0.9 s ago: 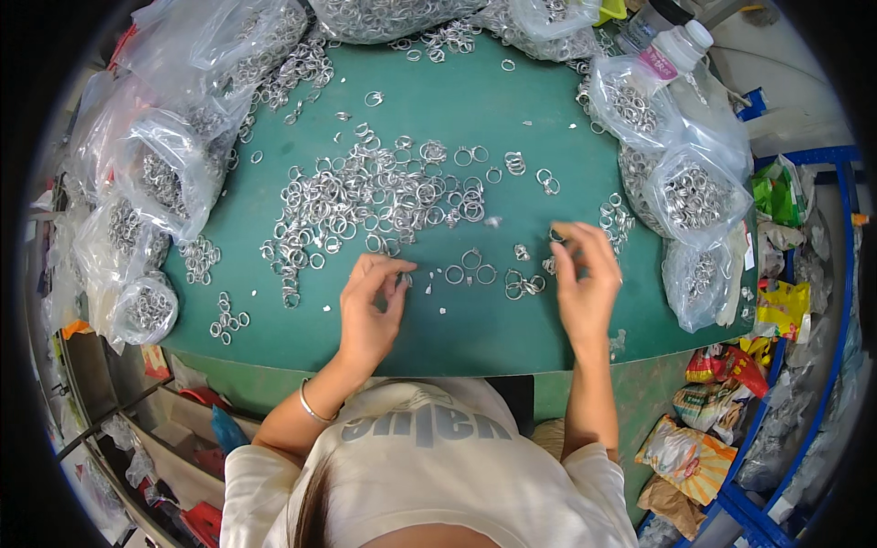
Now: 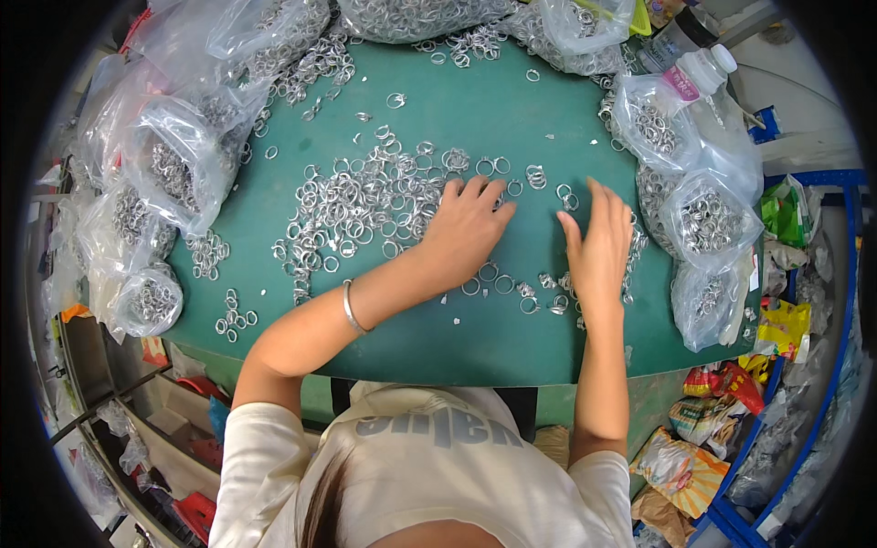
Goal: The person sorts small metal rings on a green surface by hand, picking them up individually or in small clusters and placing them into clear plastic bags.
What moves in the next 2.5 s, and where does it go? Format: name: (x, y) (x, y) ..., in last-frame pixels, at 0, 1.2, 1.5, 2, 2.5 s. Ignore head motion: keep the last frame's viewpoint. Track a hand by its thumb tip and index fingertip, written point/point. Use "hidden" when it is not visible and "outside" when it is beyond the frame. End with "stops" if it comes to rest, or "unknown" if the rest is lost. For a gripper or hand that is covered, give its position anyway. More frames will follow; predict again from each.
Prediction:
small bunch of silver rings: (545, 293) (545, 293) (545, 293) (524, 291) (545, 278)
short stack of silver rings: (536, 177) (536, 177) (537, 177) (533, 198) (533, 198)
clump of silver rings: hidden hidden hidden (435, 235) (459, 334)
overlapping silver rings: (495, 277) (472, 288) stops
left hand: (486, 228)/(508, 205) (454, 213)/(469, 186) (464, 188)/(468, 174) (429, 267)/(454, 240) (457, 356)/(472, 335)
right hand: (567, 215)/(582, 193) (487, 299)/(485, 279) (537, 191)/(540, 171) (511, 315)/(519, 288) (540, 288)/(551, 270)

